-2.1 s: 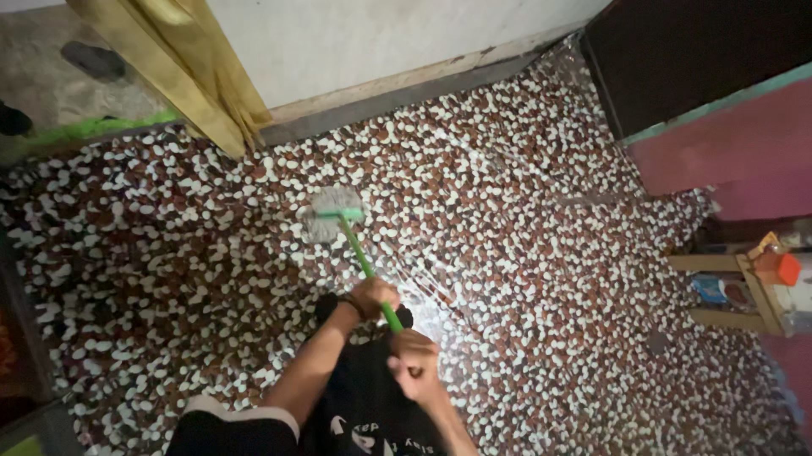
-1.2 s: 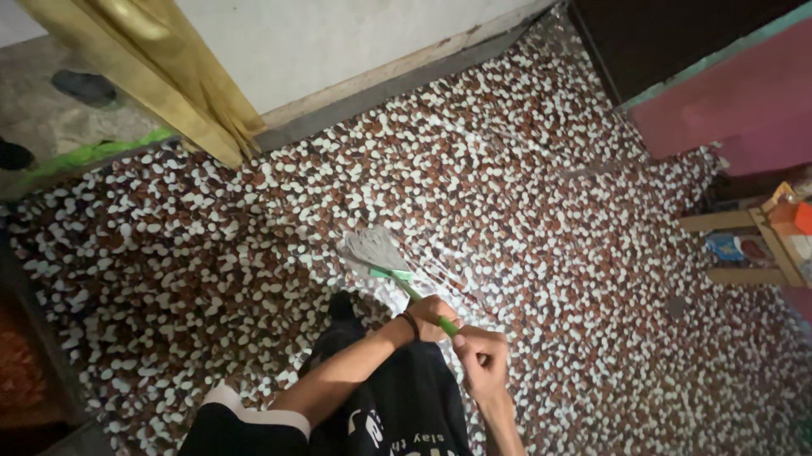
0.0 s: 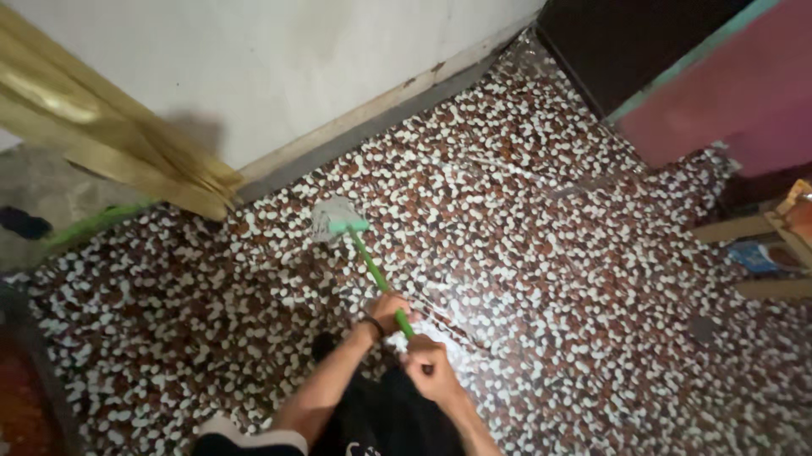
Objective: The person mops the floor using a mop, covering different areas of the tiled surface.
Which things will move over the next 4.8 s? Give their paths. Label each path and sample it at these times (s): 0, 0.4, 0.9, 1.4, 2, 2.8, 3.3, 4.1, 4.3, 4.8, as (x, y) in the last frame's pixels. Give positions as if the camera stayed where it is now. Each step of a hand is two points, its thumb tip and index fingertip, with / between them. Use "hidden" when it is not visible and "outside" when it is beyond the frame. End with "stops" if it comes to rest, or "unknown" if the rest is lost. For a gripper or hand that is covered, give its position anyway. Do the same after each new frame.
green-handled string mop: (370, 263) (427, 282) (434, 275) (382, 223) (483, 281) (421, 209) (484, 239) (457, 224) (422, 208) (411, 242)
left hand: (420, 317)/(402, 319) (466, 315)/(445, 322) (458, 320)/(450, 319) (416, 265)/(407, 259) (529, 325)/(519, 323) (446, 253)/(444, 246) (528, 271)/(510, 276) (492, 276)/(492, 277) (463, 256)/(461, 253) (457, 256)/(451, 260)
right hand: (407, 357)/(421, 368) (447, 335)/(466, 350) (461, 341)/(480, 353) (415, 309)/(439, 314) (551, 336)/(564, 356) (472, 274)/(492, 277) (550, 267)/(570, 286) (519, 303)/(541, 312) (491, 283)/(507, 291) (483, 259)/(498, 268)

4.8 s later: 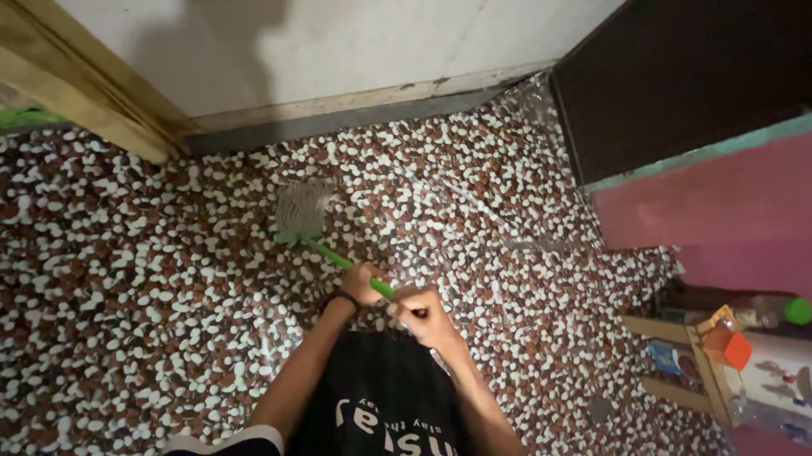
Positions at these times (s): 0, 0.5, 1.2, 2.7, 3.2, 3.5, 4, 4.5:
green-handled string mop: (337, 260) (347, 224) (434, 323) (443, 297) (423, 242) (452, 279) (464, 296) (418, 222)
left hand: (386, 284)/(379, 286) (379, 259)/(374, 258) (477, 360)/(456, 361) (474, 345)/(458, 344) (448, 290)/(442, 291) (490, 314)/(474, 320) (492, 332)/(483, 329) (444, 257)/(432, 261)
right hand: (391, 307)/(404, 320) (378, 297)/(390, 304) (486, 413)/(486, 419) (482, 383)/(487, 407) (460, 321)/(463, 342) (518, 335)/(508, 352) (510, 339)/(513, 358) (442, 291)/(453, 309)

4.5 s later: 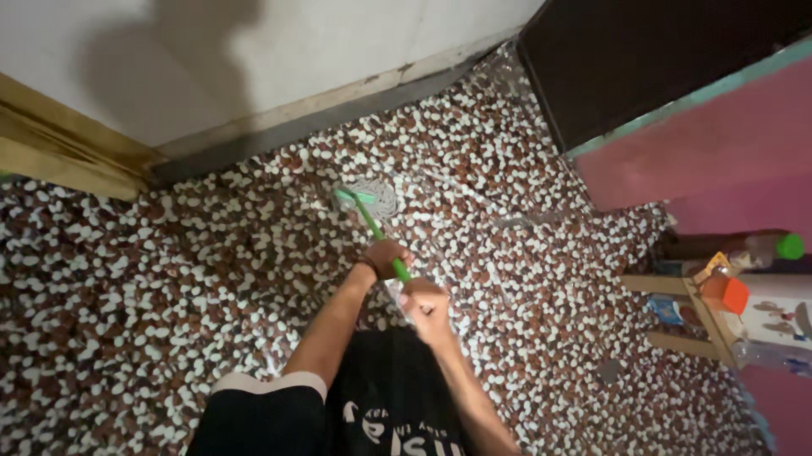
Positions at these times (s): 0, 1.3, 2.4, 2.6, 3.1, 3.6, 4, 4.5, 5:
green-handled string mop: (376, 229) (336, 211) (260, 218) (208, 236) (165, 249) (305, 221) (330, 231) (193, 268) (160, 288)
left hand: (411, 260)/(400, 265) (366, 269)/(362, 268) (315, 252)/(314, 250) (282, 259)/(275, 267) (250, 244)/(246, 252) (367, 241)/(349, 253) (384, 263)/(374, 269) (284, 277)/(281, 275) (261, 281)/(257, 282)
right hand: (402, 299)/(417, 316) (356, 305)/(375, 324) (307, 270)/(325, 283) (273, 277)/(291, 294) (239, 273)/(253, 287) (336, 273)/(348, 291) (359, 295)/(371, 313) (281, 291)/(291, 310) (251, 294)/(256, 308)

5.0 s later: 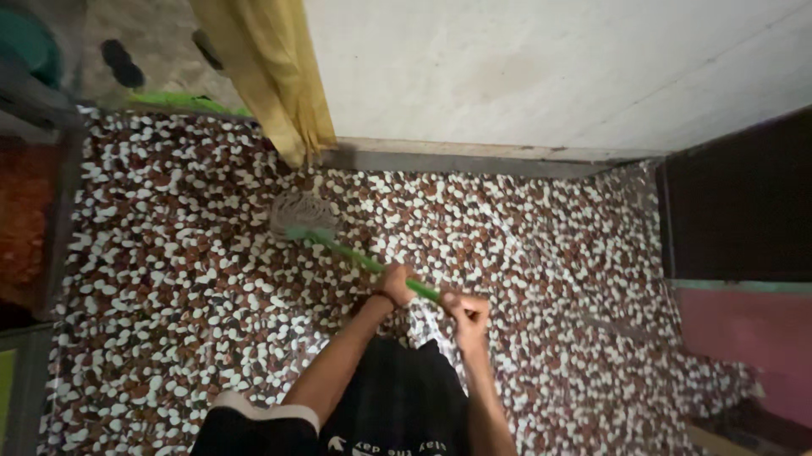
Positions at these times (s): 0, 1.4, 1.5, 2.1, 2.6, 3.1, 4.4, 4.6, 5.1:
green-handled string mop: (357, 257) (409, 305) (385, 307) (394, 291) (473, 309) (421, 314) (452, 414) (492, 430) (489, 380)
left hand: (420, 283)/(414, 282) (450, 336)/(442, 338) (433, 328)/(428, 327) (437, 317)/(434, 317) (486, 345)/(479, 344) (445, 348)/(436, 348) (486, 452)/(462, 449) outside (494, 418)/(494, 416)
right hand: (450, 297)/(446, 310) (489, 374)/(494, 392) (468, 368)/(469, 384) (458, 355)/(468, 371) (486, 379)/(498, 400) (445, 401)/(459, 412) outside outside outside

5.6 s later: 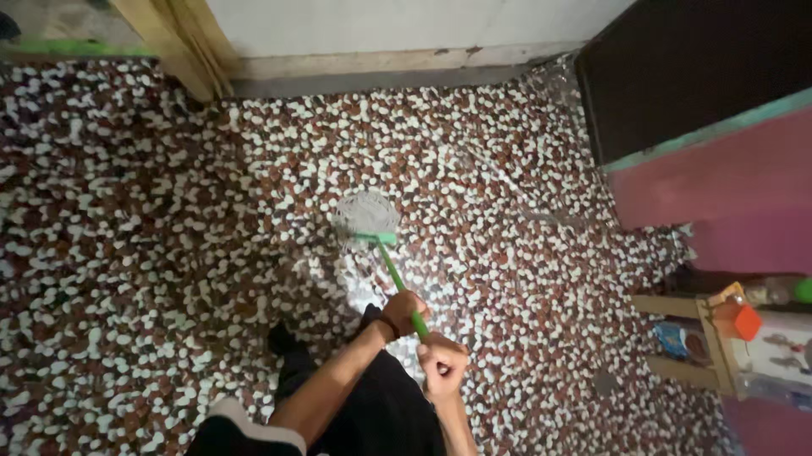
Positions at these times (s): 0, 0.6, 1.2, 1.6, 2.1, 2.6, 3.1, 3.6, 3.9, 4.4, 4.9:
green-handled string mop: (393, 271) (383, 235) (377, 188) (378, 247) (363, 268) (335, 240) (351, 292) (314, 264) (320, 292) (277, 296) (253, 313)
left hand: (427, 316)/(417, 316) (409, 286)/(402, 284) (407, 235)/(399, 237) (429, 270)/(415, 276) (406, 292)/(394, 293) (381, 276)/(376, 280) (404, 300)/(393, 302) (360, 297)/(357, 298) (372, 312)/(356, 318) (335, 321)/(329, 325) (320, 331)/(305, 342)
right hand: (422, 346)/(432, 366) (399, 311)/(418, 325) (393, 251)/(400, 272) (427, 267)/(438, 297) (392, 327)/(411, 339) (376, 323)/(389, 335) (382, 331)/(401, 348) (341, 360)/(368, 369) (342, 356)/(363, 374) (276, 390)/(304, 403) (270, 390)/(286, 409)

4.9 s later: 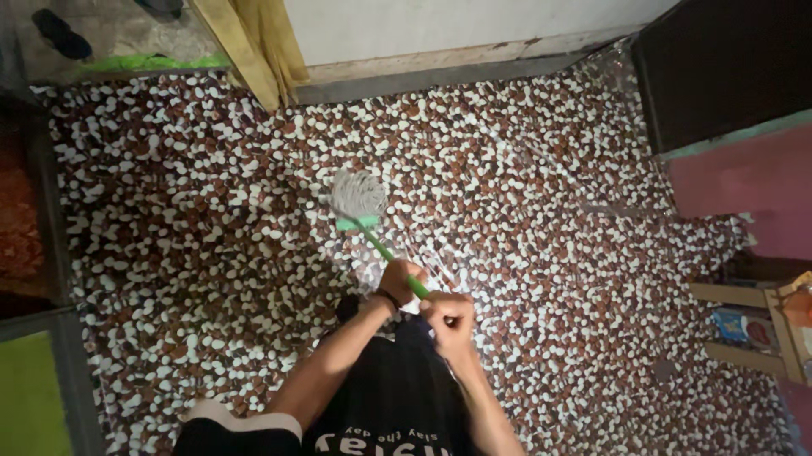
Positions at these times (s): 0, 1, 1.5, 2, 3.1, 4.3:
green-handled string mop: (381, 248) (402, 261) (402, 255) (416, 278) (304, 221) (343, 249)
left hand: (428, 272)/(413, 284) (435, 296)/(421, 302) (436, 284)/(422, 295) (463, 313)/(447, 310) (366, 247)/(358, 256) (382, 280)/(374, 284)
right hand: (426, 303)/(436, 322) (430, 359)/(462, 368) (432, 340)/(457, 356) (449, 321)/(471, 341) (354, 289)/(372, 298) (380, 337)/(409, 338)

